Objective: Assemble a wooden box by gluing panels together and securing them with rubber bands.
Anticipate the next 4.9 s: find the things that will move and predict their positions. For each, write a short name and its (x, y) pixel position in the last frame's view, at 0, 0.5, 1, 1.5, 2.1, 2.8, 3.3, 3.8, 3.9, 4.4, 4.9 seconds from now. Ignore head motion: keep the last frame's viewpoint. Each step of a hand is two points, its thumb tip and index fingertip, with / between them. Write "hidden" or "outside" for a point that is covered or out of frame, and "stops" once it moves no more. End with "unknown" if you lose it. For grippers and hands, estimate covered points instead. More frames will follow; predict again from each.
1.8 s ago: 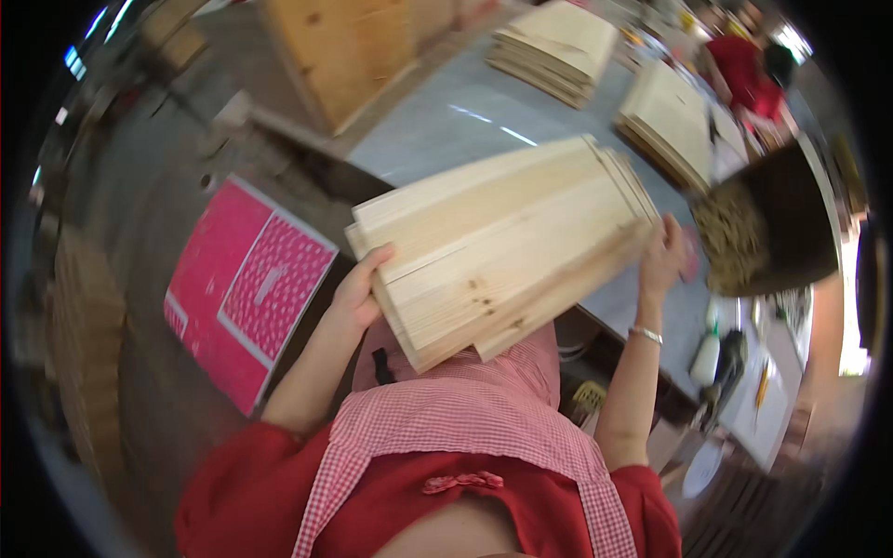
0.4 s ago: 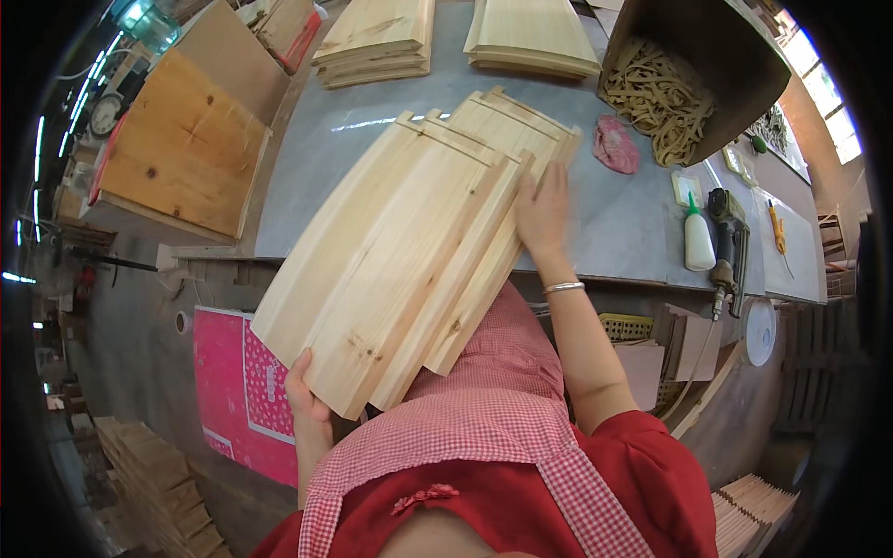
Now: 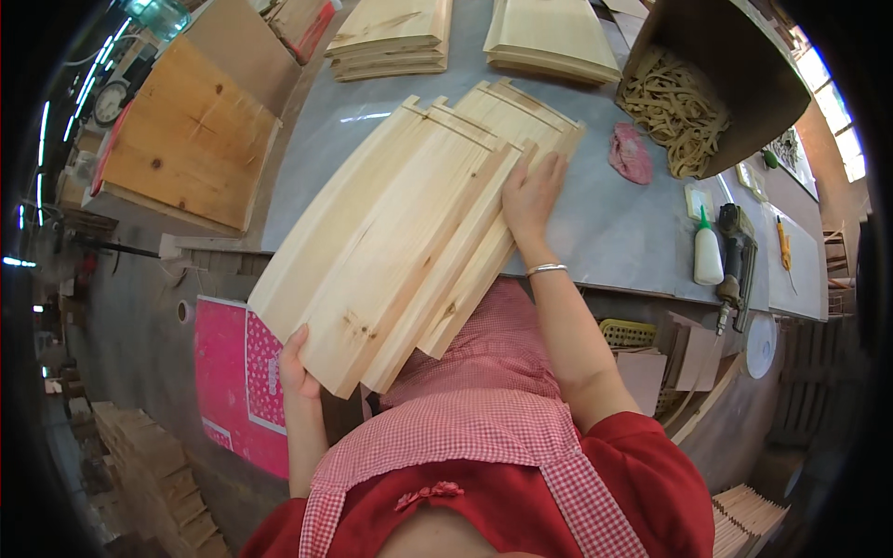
tapered pine panel with a cluster of small knots: (384, 237) (378, 238) (393, 225) (391, 224) (383, 218) (384, 226) (387, 227) (385, 229) (385, 226) (382, 221) (391, 218)
left hand: (303, 330)/(315, 314) (299, 333)/(294, 319) (326, 319)/(328, 307) (322, 317)/(330, 298) (314, 303)/(306, 288) (311, 301)/(304, 284) (313, 303)/(306, 287) (312, 303)/(305, 287) (312, 302)/(305, 286) (311, 300)/(303, 284) (414, 185)/(409, 149)
right hand: (521, 166)/(554, 154) (441, 151)/(455, 139) (462, 130)/(485, 120) (471, 121)/(504, 112) (450, 129)/(462, 112) (463, 132)/(488, 113) (462, 132)/(486, 112) (463, 132)/(485, 113) (464, 133)/(485, 115) (464, 132)/(483, 116) (460, 135)/(477, 118)

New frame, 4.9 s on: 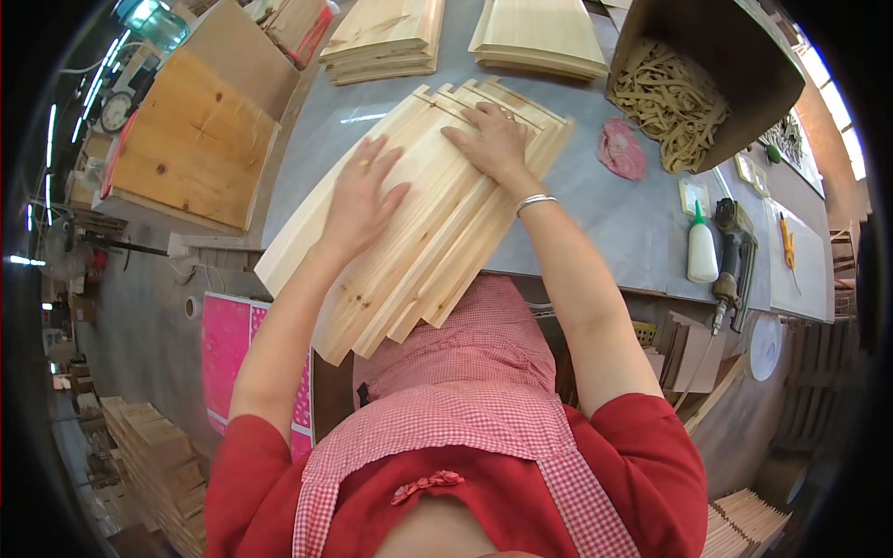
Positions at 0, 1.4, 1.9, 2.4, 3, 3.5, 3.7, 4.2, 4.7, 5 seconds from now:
white glue bottle with green nozzle: (702, 250) (588, 117) (543, 94) (605, 125) (538, 100) (565, 112) (501, 91) (546, 113) (473, 92) (493, 107)
left hand: (399, 184)/(394, 149) (441, 170)/(441, 143) unknown
right hand: (447, 134)/(465, 116) (584, 123)/(610, 117) (536, 95)/(560, 84) (600, 121)/(617, 112) (532, 100)/(554, 84) (560, 108)/(582, 106) (496, 90)/(522, 79) (539, 110)/(559, 93) (465, 85)/(491, 76) (486, 105)/(508, 86)

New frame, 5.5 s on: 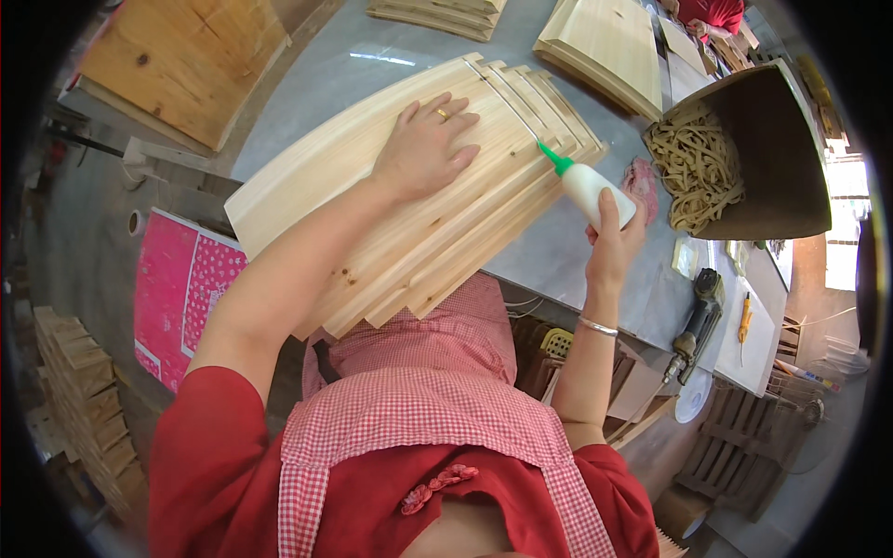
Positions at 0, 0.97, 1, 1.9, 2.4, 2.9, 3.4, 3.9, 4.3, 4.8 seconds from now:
tapered pine panel with a cluster of small knots: (388, 179) (387, 185) (382, 185) (379, 184) (389, 176) (382, 195) (377, 195) (383, 185) (393, 175) (385, 180)
fanned stack of tapered pine panels: (474, 226) (450, 253) (441, 256) (438, 245) (462, 224) (447, 243) (439, 250) (452, 227) (465, 227) (452, 232)
white glue bottle with green nozzle: (594, 193) (502, 271) (490, 278) (493, 271) (603, 198) (555, 246) (421, 347) (472, 301) (625, 204) (605, 218)
left hand: (469, 147)/(474, 117) (430, 142)/(426, 112) (427, 143)/(422, 115) (419, 144)/(426, 113) (415, 147)/(425, 117) (422, 146)/(426, 114) (428, 149)/(429, 118) (419, 142)/(427, 112) stops
right hand: (602, 191)/(613, 193) (511, 267)/(529, 256) (498, 277)/(518, 264) (512, 281)/(523, 262) (620, 201)/(617, 207) (569, 246)/(579, 245) (428, 350)/(451, 324) (488, 307)/(507, 284) (638, 207)/(636, 213) (617, 217)/(621, 223)

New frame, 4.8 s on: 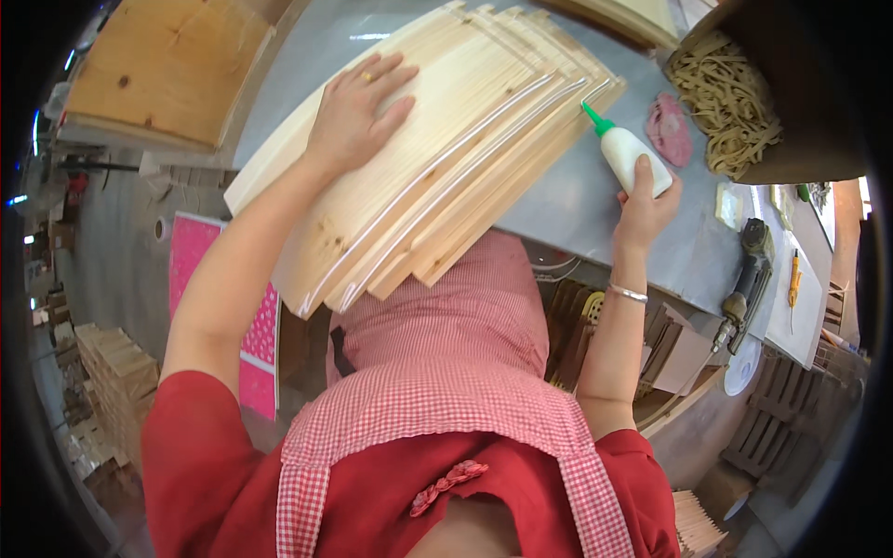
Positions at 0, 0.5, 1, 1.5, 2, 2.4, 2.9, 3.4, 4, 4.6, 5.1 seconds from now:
tapered pine panel with a cluster of small knots: (380, 142) (378, 152) (384, 143) (378, 140) (374, 135) (374, 135) (374, 139) (359, 153) (369, 144) (377, 133) (377, 133)
fanned stack of tapered pine panels: (460, 188) (462, 189) (464, 185) (462, 180) (469, 166) (470, 165) (458, 178) (446, 186) (459, 182) (465, 164) (465, 164)
white glue bottle with green nozzle: (632, 159) (509, 280) (462, 305) (597, 223) (675, 155) (672, 134) (625, 190) (514, 300) (581, 270) (722, 248) (724, 243)
left hand: (404, 103)/(409, 71) (412, 98)/(411, 66) (396, 100)/(397, 69) (305, 254)/(331, 234) (334, 257)/(363, 240) (317, 256)/(355, 238) (317, 241)/(361, 219) (327, 235)/(370, 215) (336, 240)/(376, 224) (328, 401)/(333, 383) (331, 395)/(341, 400)
right hand: (644, 157)/(651, 164) (510, 287)/(533, 270) (466, 311)/(487, 287) (628, 233)/(622, 223) (695, 156)/(692, 164) (685, 129)/(699, 143) (639, 187)/(650, 188) (520, 302)/(547, 276) (600, 285)/(616, 269) (729, 252)/(740, 265) (706, 261)/(714, 260)

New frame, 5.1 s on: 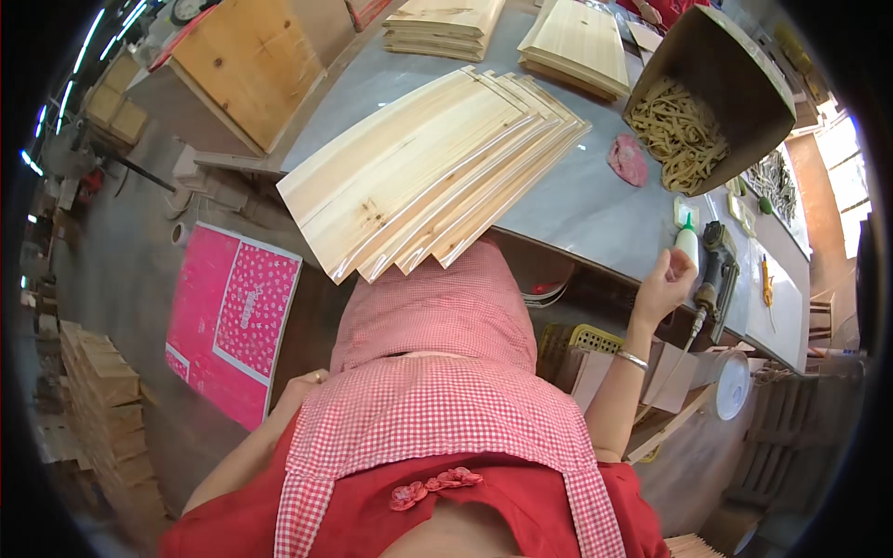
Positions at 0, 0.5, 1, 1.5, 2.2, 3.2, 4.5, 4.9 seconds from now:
tapered pine panel with a cluster of small knots: (405, 156) (405, 156) (405, 156) (395, 140) (248, 96) (325, 102) (274, 132) (344, 125)
fanned stack of tapered pine panels: (474, 193) (474, 193) (474, 193) (474, 193) (474, 193) (474, 193) (373, 121) (371, 114)
tapered pine panel with two dark knots: (579, 42) (579, 42) (579, 42) (579, 42) (579, 42) (576, 40) (484, 164) (491, 168)
left hand: (332, 382)/(342, 388) (358, 380)/(357, 375) (316, 313)/(328, 302) (279, 170)/(312, 158) (170, 223)/(195, 175) (237, 197)/(274, 152) (203, 258)/(231, 211) (274, 214)/(293, 185)
right hand: (668, 253)/(677, 253) (626, 245)/(630, 241) (572, 224)/(575, 217) (482, 231)/(486, 208) (449, 105)/(445, 77) (542, 93)/(554, 78) (332, 218)/(329, 175) (473, 258)/(457, 215)

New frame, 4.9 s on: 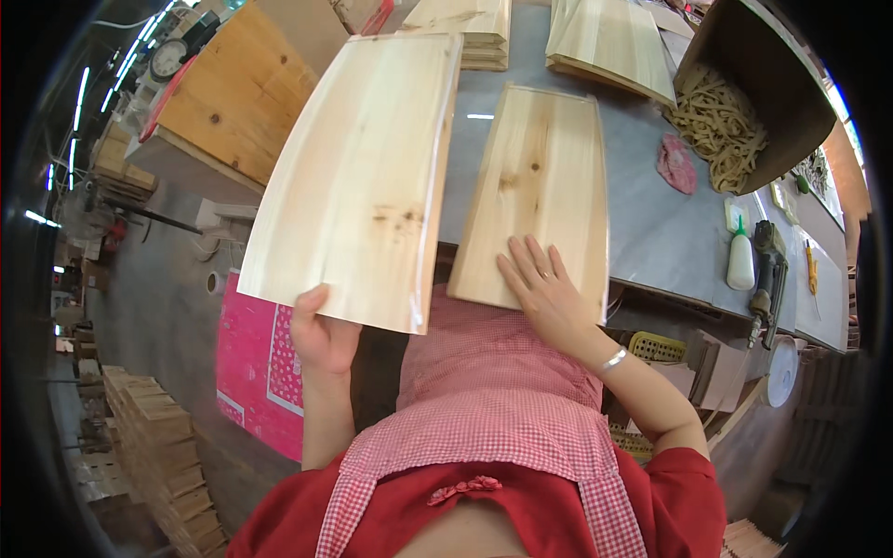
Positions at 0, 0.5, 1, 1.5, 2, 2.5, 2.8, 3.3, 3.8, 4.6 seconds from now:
tapered pine panel with a cluster of small knots: (370, 174) (401, 164) (453, 170) (449, 181) (449, 173) (441, 176) (446, 167) stops
fanned stack of tapered pine panels: (389, 159) (380, 154) (371, 150) stops
tapered pine panel with two dark knots: (537, 195) (542, 203) (547, 210) (545, 210) (544, 214) stops
thin square brown board: (670, 384) (670, 384) (670, 384) (670, 384) (670, 384) (670, 384) (670, 384) (677, 394) (663, 395) (579, 74)
left hand: (313, 295)/(327, 252) (403, 286)/(383, 251) (452, 299)/(443, 274) (453, 315)/(445, 298) (451, 306)/(445, 286) (440, 313)/(430, 295) (424, 302)/(412, 278) (414, 276)/(389, 246) (418, 277)/(397, 247) (452, 300)/(442, 269)

